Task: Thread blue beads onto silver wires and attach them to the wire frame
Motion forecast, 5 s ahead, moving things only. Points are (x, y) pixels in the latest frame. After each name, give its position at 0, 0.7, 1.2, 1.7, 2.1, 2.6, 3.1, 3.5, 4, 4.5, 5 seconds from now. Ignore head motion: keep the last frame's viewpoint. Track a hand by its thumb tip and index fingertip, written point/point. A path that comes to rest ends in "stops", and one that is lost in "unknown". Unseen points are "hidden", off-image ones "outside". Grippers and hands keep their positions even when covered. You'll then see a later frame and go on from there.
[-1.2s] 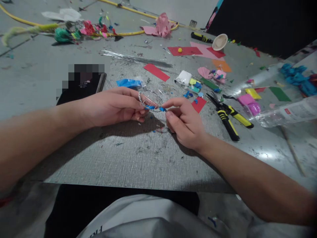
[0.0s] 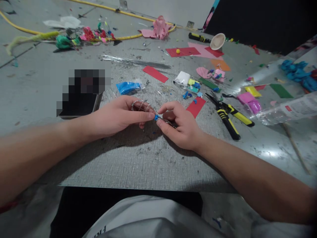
left hand: (157, 117)/(154, 122) (158, 119)/(152, 124) (156, 123)/(155, 125) (153, 124)/(148, 120) (151, 110)/(151, 108) (164, 117)/(141, 121) (158, 121)/(143, 124) (156, 121)/(144, 126) (159, 121)/(144, 127) (160, 122)/(145, 128) (157, 126)/(148, 128)
right hand: (158, 124)/(158, 116) (157, 122)/(159, 119) (159, 120)/(160, 117) (160, 121)/(161, 117) (160, 117)/(163, 115) (158, 119)/(160, 117) (156, 121)/(158, 119) (155, 122)/(157, 120) (156, 121)/(157, 120) (156, 121)/(157, 119) (157, 124)/(157, 121)

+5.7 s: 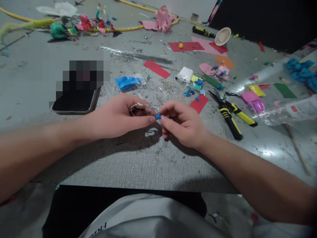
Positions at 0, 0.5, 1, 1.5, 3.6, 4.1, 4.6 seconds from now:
silver wire frame: (146, 110) (146, 111) (147, 111) (148, 111) (151, 99) (144, 104) (143, 106)
small blue clay bead: (158, 117) (158, 118) (159, 117) (160, 117) (162, 107) (156, 112) (153, 115)
left hand: (156, 123)/(152, 124) (157, 123)/(151, 127) (159, 121)/(152, 127) (158, 121)/(150, 127) (149, 127)/(152, 114) unknown
right hand: (158, 120)/(158, 117) (159, 123)/(158, 119) (157, 123)/(159, 119) (156, 123)/(161, 118) (166, 114)/(164, 113) (162, 116)/(159, 115) (158, 121)/(157, 119)

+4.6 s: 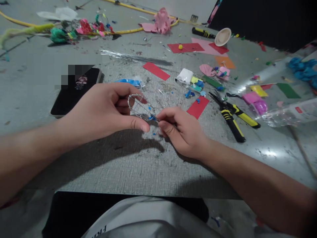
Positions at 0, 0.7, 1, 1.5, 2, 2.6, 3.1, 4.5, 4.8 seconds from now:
silver wire frame: (142, 109) (144, 111) (145, 110) (155, 98) (154, 99) (152, 101) (152, 101) (148, 100) (146, 101)
small blue clay bead: (153, 118) (151, 123) (153, 123) (158, 111) (156, 113) (155, 116) (155, 117) (158, 108) (156, 110)
left hand: (153, 127)/(145, 106) (156, 130)/(153, 106) (160, 128)/(152, 106) (150, 128)/(147, 107) (154, 135)/(154, 117) (150, 127)/(153, 117) (150, 120)/(153, 118) (157, 112)/(151, 113) (156, 114)/(151, 119)
right hand: (157, 125)/(156, 122) (154, 134)/(142, 123) (154, 132)/(143, 123) (162, 121)/(158, 110) (159, 123)/(159, 113) (158, 124)/(157, 114) (157, 124)/(157, 115) (158, 109)/(160, 109) (155, 111)/(158, 111)

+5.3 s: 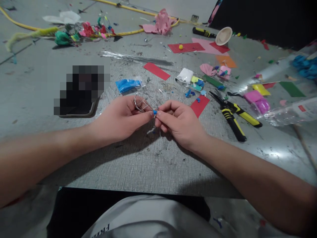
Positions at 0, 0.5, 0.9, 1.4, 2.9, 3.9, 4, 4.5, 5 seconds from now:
silver wire frame: (146, 106) (144, 106) (143, 106) (142, 106) (143, 105) (142, 110) (140, 113) (136, 131) (141, 125)
small blue clay bead: (155, 112) (154, 114) (154, 115) (154, 114) (155, 113) (153, 120) (152, 121) (150, 131) (152, 128)
left hand: (155, 115)/(151, 122) (156, 112)/(148, 122) (156, 112)/(145, 124) (154, 111)/(139, 121) (157, 117)/(148, 119) (154, 119)/(152, 117) (154, 120)/(150, 118) (150, 131)/(149, 133) (153, 129)/(146, 126)
right hand: (150, 112)/(159, 114) (151, 114)/(156, 115) (151, 114)/(156, 116) (154, 119)/(154, 117) (155, 117)/(157, 116) (155, 126)/(155, 128) (155, 127)/(154, 130) (153, 135)/(153, 134) (153, 129)/(154, 130)

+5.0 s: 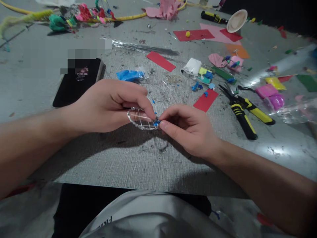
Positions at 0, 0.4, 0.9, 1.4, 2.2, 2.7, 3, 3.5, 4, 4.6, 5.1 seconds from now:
silver wire frame: (145, 120) (148, 96) (166, 106) (167, 105) (161, 107) (157, 110) (158, 112) (155, 108) (155, 111) (154, 110) (152, 108)
small blue clay bead: (157, 123) (157, 103) (135, 92) (160, 108) (176, 101) (173, 105) (169, 114) (166, 113) (166, 114) (166, 110) (165, 109)
left hand: (159, 124)/(151, 121) (156, 100)/(145, 100) (143, 94)/(134, 82) (162, 114)/(165, 106) (160, 115)/(159, 101) (157, 113)/(152, 111) (161, 118)/(151, 113) (160, 115)/(150, 111) (166, 116)/(161, 111) (168, 111)/(163, 119) (167, 110)/(158, 118)
right hand: (158, 125)/(159, 125) (163, 115)/(164, 124) (169, 109)/(171, 109) (163, 113)/(160, 117) (175, 102)/(174, 100) (169, 107)/(172, 104) (169, 116)/(168, 110) (173, 111)/(166, 111) (165, 116)/(163, 113) (163, 115)/(165, 110) (163, 114)/(164, 114)

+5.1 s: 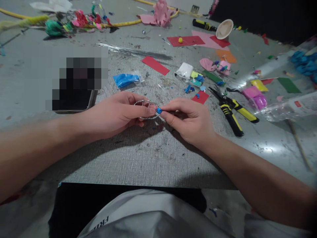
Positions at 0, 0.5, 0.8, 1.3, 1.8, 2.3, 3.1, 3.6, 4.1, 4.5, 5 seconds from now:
small blue clay bead: (159, 110) (160, 112) (158, 115) stops
left hand: (161, 111)/(153, 119) (160, 111)/(157, 119) (160, 113)/(157, 120) (159, 114)/(157, 119) (158, 113)/(157, 107) (158, 116)/(159, 111) (158, 119)/(155, 121) (161, 116)/(154, 121) (160, 115)/(158, 113) (159, 114)/(159, 110) (160, 117)/(158, 112)
right hand: (158, 115)/(159, 115) (158, 116)/(157, 116) (158, 117)/(156, 118) (161, 119)/(157, 121) (161, 117)/(158, 120) (160, 117)/(157, 118) (159, 118)/(157, 120) (159, 119)/(154, 119) (159, 117)/(155, 119) stops

